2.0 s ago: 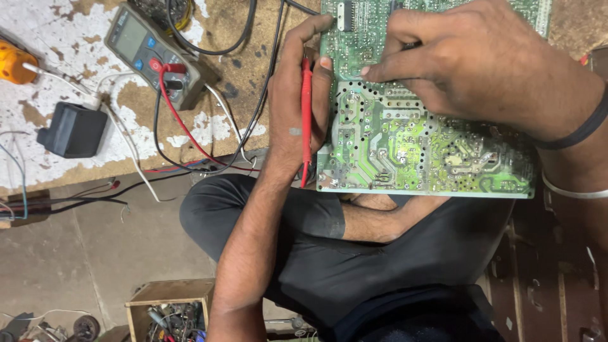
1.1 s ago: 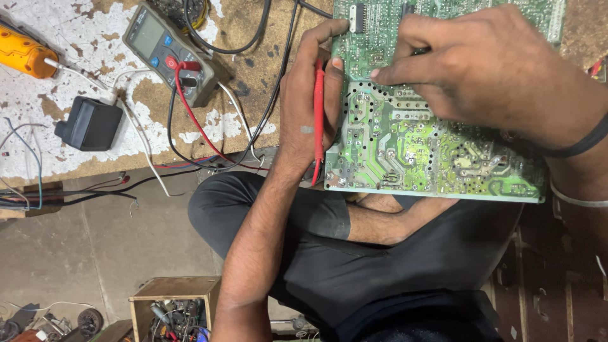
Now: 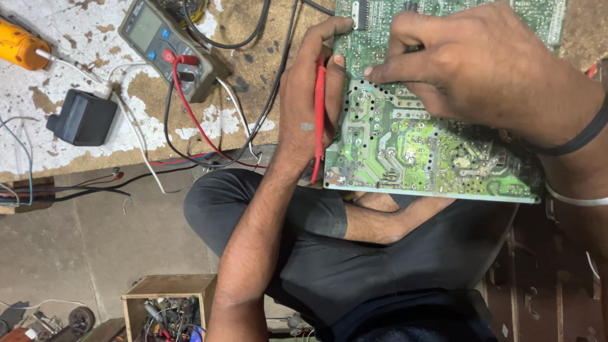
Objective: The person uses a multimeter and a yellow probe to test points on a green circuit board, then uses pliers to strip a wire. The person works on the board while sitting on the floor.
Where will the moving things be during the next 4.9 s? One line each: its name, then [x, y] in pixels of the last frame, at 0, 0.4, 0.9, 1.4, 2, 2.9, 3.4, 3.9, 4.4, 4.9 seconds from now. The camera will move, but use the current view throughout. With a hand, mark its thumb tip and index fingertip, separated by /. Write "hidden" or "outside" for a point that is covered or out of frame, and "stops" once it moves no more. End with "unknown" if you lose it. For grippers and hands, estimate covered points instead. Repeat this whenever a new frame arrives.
right hand: [402, 77]/[375, 77] [413, 76]/[383, 79] [414, 74]/[386, 78] [418, 73]/[379, 78] [416, 75]/[378, 77] [413, 74]/[382, 78] [408, 74]/[376, 74] [412, 76]/[376, 79] [426, 74]/[389, 80] [426, 80]/[392, 78]

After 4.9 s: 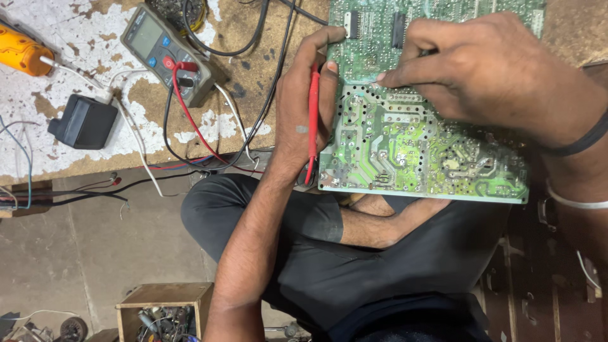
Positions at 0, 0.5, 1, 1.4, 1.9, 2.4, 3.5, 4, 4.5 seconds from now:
red multimeter probe: [313, 114] [313, 116] [313, 116] [313, 116] [313, 115] [313, 114] [318, 105] [334, 104] [343, 102]
left hand: [332, 62]/[336, 30] [333, 66]/[338, 35] [333, 63]/[336, 36] [333, 63]/[336, 35] [333, 65]/[336, 37] [333, 65]/[336, 37] [351, 54]/[337, 34] [374, 74]/[337, 37] [373, 77]/[337, 31]
right hand: [418, 84]/[385, 82] [406, 80]/[373, 86] [410, 84]/[380, 85] [417, 89]/[390, 88] [418, 93]/[390, 88] [414, 95]/[392, 90] [412, 58]/[400, 44] [408, 63]/[395, 45] [406, 61]/[396, 45]

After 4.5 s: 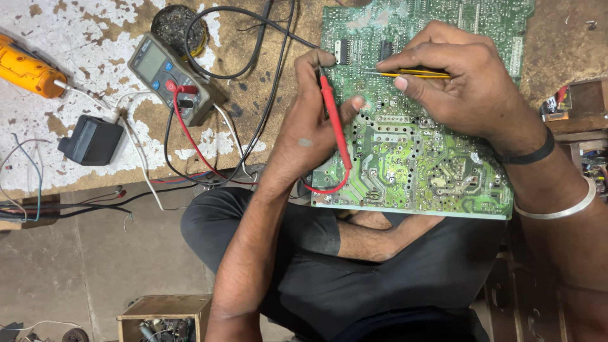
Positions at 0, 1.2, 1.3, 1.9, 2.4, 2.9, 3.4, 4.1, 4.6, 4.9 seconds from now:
green circuit board: [418, 94] [426, 96] [424, 94] [425, 85] [434, 82] [419, 93] stops
red multimeter probe: [335, 121] [296, 107] [295, 107] [250, 115] [258, 109] [278, 126] [306, 127] [309, 126] stops
yellow tweezers: [411, 73] [452, 52] [450, 48] [434, 33] [430, 47] [415, 41] [399, 48] [396, 50] [399, 44] [399, 44]
left hand: [363, 97]/[329, 55] [325, 78]/[333, 62] [326, 76]/[334, 62] [298, 59]/[318, 50] [278, 61]/[312, 71] [308, 79]/[305, 50] [325, 88]/[319, 60] [328, 84]/[321, 59] stops
right hand: [394, 82]/[384, 68] [455, 40]/[436, 26] [479, 30]/[467, 19] [404, 61]/[387, 61] [400, 79]/[392, 66] [385, 81]/[389, 56] [368, 83]/[379, 61] stops

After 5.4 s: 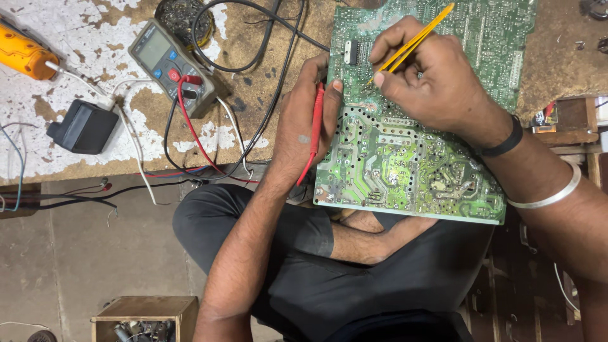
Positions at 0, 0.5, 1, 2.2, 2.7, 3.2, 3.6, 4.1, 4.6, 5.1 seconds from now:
yellow tweezers: [411, 44] [403, 46] [394, 46] [388, 59] [386, 50] [387, 45] [385, 48] [383, 53] [384, 53] [383, 48]
right hand: [378, 78]/[382, 58] [374, 86]/[369, 72] [372, 87]/[367, 73] [368, 95]/[361, 80] [368, 91]/[355, 67] [366, 90]/[356, 70] [366, 92]/[358, 73] [366, 92]/[374, 85] [365, 94]/[367, 82] [366, 92]/[361, 76]

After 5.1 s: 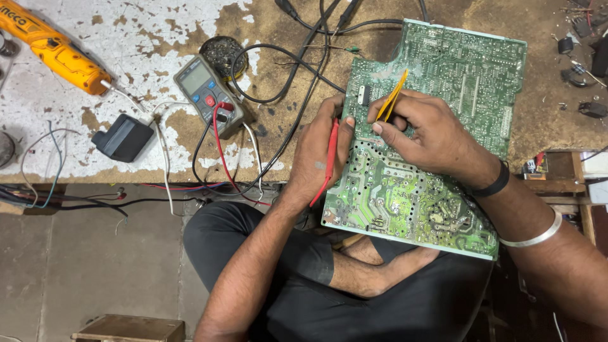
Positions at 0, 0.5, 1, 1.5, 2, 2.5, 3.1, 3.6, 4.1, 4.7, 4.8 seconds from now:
yellow tweezers: [391, 98] [388, 101] [389, 100] [414, 95] [413, 109] [411, 108] [414, 111] [413, 109] [414, 113] [407, 103] [412, 102]
right hand: [376, 131]/[372, 118] [378, 132]/[372, 117] [379, 134]/[373, 120] [381, 126]/[377, 114] [380, 137]/[379, 124] [377, 134]/[377, 125] [377, 138]/[376, 127] [379, 139]/[376, 128] [378, 143]/[376, 130] [378, 134]/[375, 122] [380, 130]/[376, 119]

